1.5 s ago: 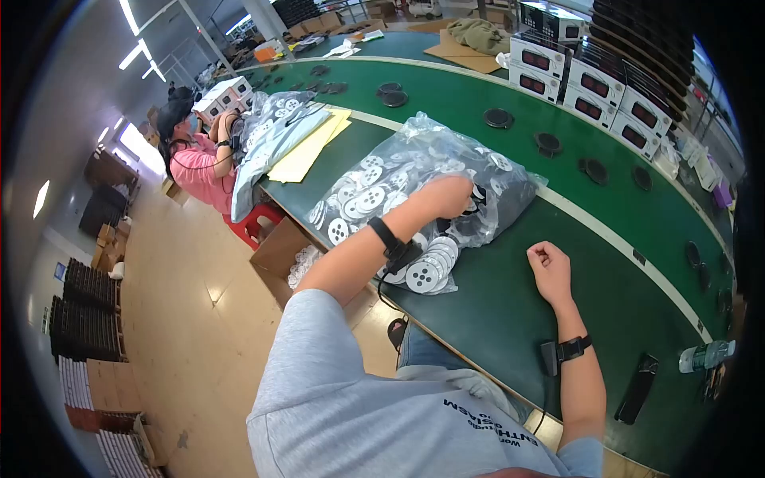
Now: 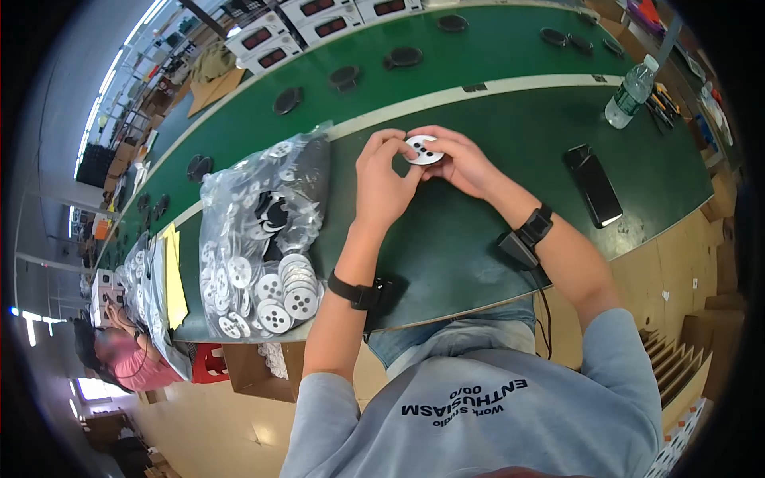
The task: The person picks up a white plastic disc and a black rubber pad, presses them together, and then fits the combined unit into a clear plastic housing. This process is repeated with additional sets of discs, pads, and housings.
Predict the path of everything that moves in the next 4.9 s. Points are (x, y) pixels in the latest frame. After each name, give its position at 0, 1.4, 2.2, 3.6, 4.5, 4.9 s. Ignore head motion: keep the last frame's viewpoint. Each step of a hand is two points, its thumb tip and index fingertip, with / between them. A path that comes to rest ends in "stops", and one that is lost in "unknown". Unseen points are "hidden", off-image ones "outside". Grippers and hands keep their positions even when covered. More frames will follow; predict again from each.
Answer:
white perforated backing disc: (422, 149) (435, 121) (431, 124) (437, 133) (415, 175) (415, 175)
black rubber pad: (422, 149) (434, 120) (428, 120) (433, 127) (405, 118) (434, 119)
left hand: (413, 163)/(409, 149) (423, 135)/(426, 130) (425, 137)/(428, 132) (432, 144)/(432, 140) (386, 128)/(389, 114) (418, 131)/(423, 119)
right hand: (430, 139)/(412, 136) (435, 130)/(438, 120) (436, 131)/(434, 123) (439, 140)/(444, 136) (442, 133)/(441, 120) (428, 137)/(438, 116)

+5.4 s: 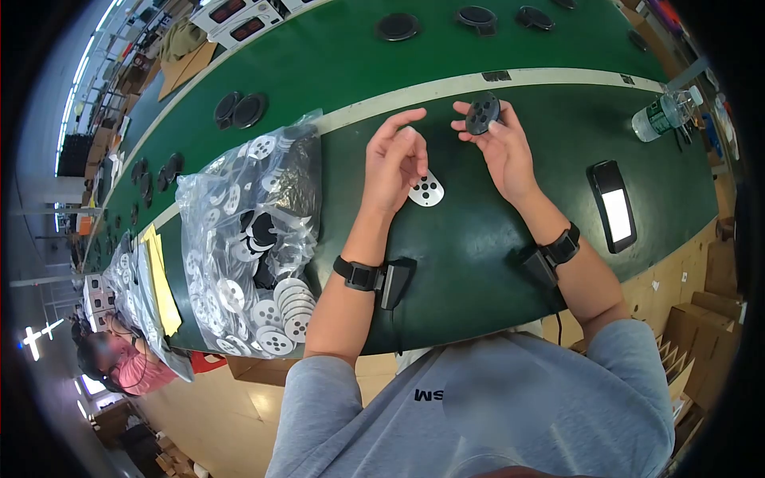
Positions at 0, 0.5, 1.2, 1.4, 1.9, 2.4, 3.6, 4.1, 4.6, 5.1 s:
white perforated backing disc: (426, 189) (427, 185) (437, 200) stops
black rubber pad: (482, 115) (480, 111) (471, 59) (481, 47) (489, 67) hidden (465, 108) (455, 114) (436, 123) (439, 119)
smoky clear plastic housing: hidden hidden hidden hidden hidden hidden (147, 207) (147, 207) (207, 137) (185, 107)
left hand: (410, 129)/(423, 114) (441, 191)/(447, 174) (517, 229)/(492, 180) (532, 260)/(513, 193) (538, 253)/(528, 203) (529, 232)/(524, 207) (379, 135)/(374, 135) (296, 125)/(285, 118) (218, 148)/(207, 143) (164, 121)/(178, 91)
right hand: (490, 122)/(481, 105) (506, 104)/(469, 111) (485, 43)/(463, 55) (492, 26)/(473, 38) (472, 47)/(475, 59) (511, 69)/(487, 74) (485, 95)/(449, 92) (472, 96)/(441, 101) (446, 107)/(441, 121) (450, 108)/(442, 120)

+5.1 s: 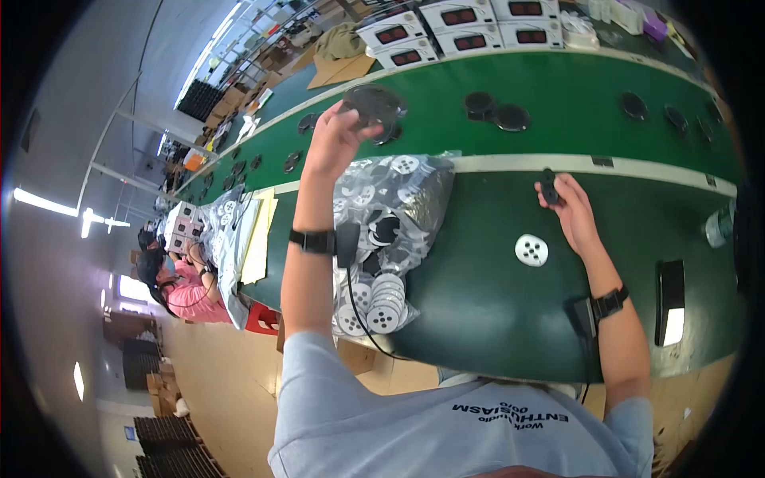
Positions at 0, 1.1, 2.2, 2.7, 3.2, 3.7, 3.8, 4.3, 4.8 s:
black rubber pad: (549, 186) (550, 216) (551, 221) (549, 225) (549, 228) (543, 238) (542, 239) hidden hidden
smoky clear plastic housing: (373, 111) (534, 224) (538, 229) (540, 228) (541, 229) (539, 239) (538, 239) (562, 134) (562, 134)
left hand: (352, 113)/(365, 96) (541, 259)/(532, 217) (542, 261)/(534, 218) (540, 260)/(535, 218) (535, 261)/(532, 218) (531, 233)/(528, 220) (529, 232)/(529, 224) (396, 229)/(395, 222) (378, 248)/(371, 243)
right hand: (559, 180)/(551, 188) (555, 237)/(555, 215) (557, 236)/(560, 212) (547, 248)/(558, 212) (542, 258)/(550, 227) (556, 229)/(552, 228) (556, 231)/(552, 230) (576, 203)/(578, 187) (566, 214)/(562, 207)

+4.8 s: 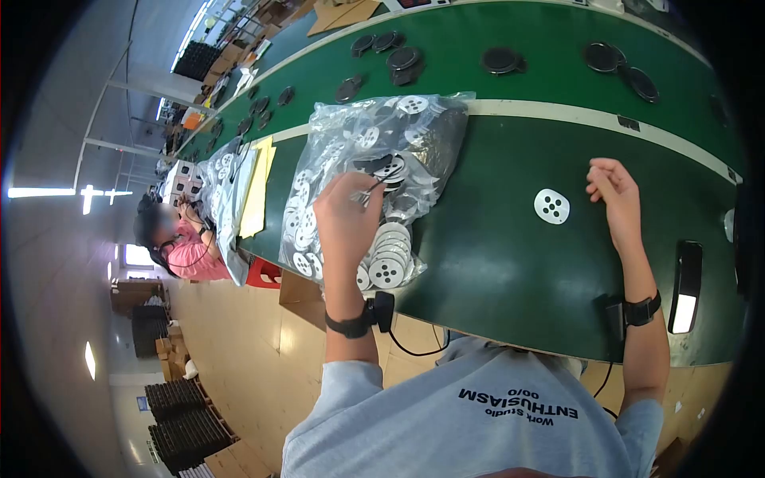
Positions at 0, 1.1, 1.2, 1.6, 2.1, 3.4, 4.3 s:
white perforated backing disc: (375, 186) (568, 181) (567, 180) (566, 182) (567, 185) (584, 181) (573, 195)
black rubber pad: (375, 186) (570, 180) (569, 180) (569, 181) (570, 184) (556, 180) (609, 173)
left hand: (382, 193)/(373, 187) (561, 206)/(565, 195) (562, 205)/(566, 195) (562, 207)/(567, 195) (564, 211)/(568, 196) (539, 180)/(540, 180) (592, 184)/(593, 187)
right hand: (593, 171)/(587, 163) (577, 201)/(578, 188) (577, 201)/(577, 189) (579, 201)/(576, 191) (578, 206)/(578, 196) (601, 190)/(603, 192) (600, 191)/(618, 175)

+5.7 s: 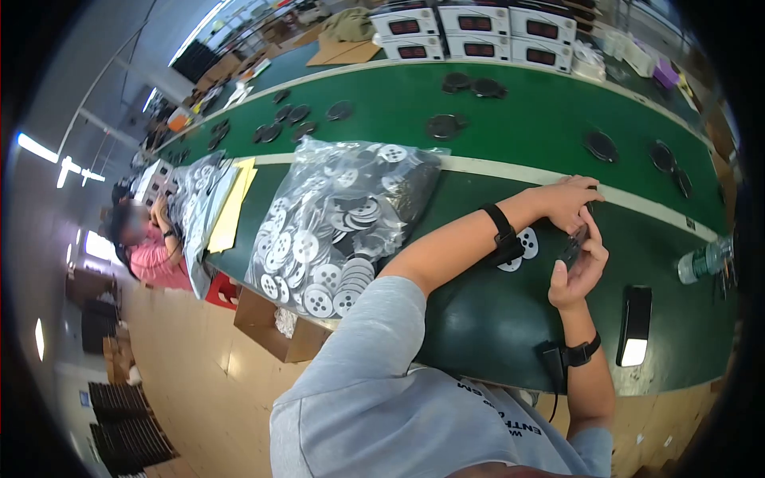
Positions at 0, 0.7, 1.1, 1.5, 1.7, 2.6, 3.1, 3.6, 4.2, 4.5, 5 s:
black rubber pad: (575, 245) (566, 232) (534, 246) (529, 245) (534, 244) (528, 235) stops
smoky clear plastic housing: (582, 197) (573, 212) stops
smoky clear plastic housing: (445, 125) (510, 157) (504, 234) (492, 229) (497, 226) (501, 232) (491, 228) stops
left hand: (580, 224)/(594, 194) (495, 146)/(511, 142) (503, 248)/(506, 209) (502, 244)/(486, 197) (497, 234)/(488, 202) (507, 250)/(514, 225) (511, 256)/(514, 222) (512, 257)/(514, 221) (507, 254)/(513, 225) stops
right hand: (561, 259)/(583, 241) (562, 249)/(571, 220) (526, 269)/(545, 235) (524, 264)/(539, 235) (530, 262)/(545, 235) (529, 252)/(540, 231) (534, 250)/(543, 231) (534, 249)/(542, 230) (529, 251)/(542, 232) stops

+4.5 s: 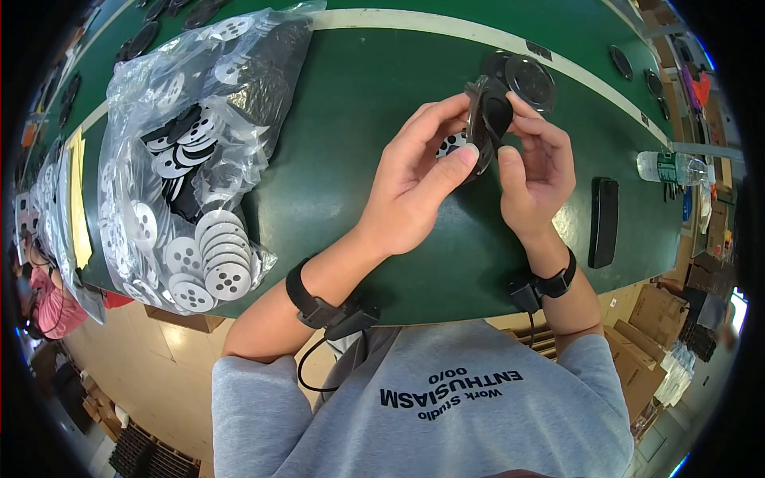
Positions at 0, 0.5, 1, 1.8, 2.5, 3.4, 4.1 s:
black rubber pad: (497, 118) (498, 117) (498, 117) (498, 116) (493, 119) (478, 129) hidden
smoky clear plastic housing: (482, 127) (483, 127) (482, 125) (480, 124) (482, 122) (467, 126) (514, 81)
left hand: (475, 155)/(474, 104) (477, 156)/(476, 101) (479, 155)/(477, 100) (484, 160)/(478, 101) (478, 157)/(470, 100) (457, 128)/(452, 108) (387, 104)/(376, 99)
right hand: (499, 149)/(519, 117) (499, 151)/(520, 116) (497, 150)/(521, 116) (501, 151)/(521, 114) (485, 157)/(520, 115) (510, 151)/(516, 117) (539, 100)/(523, 87)

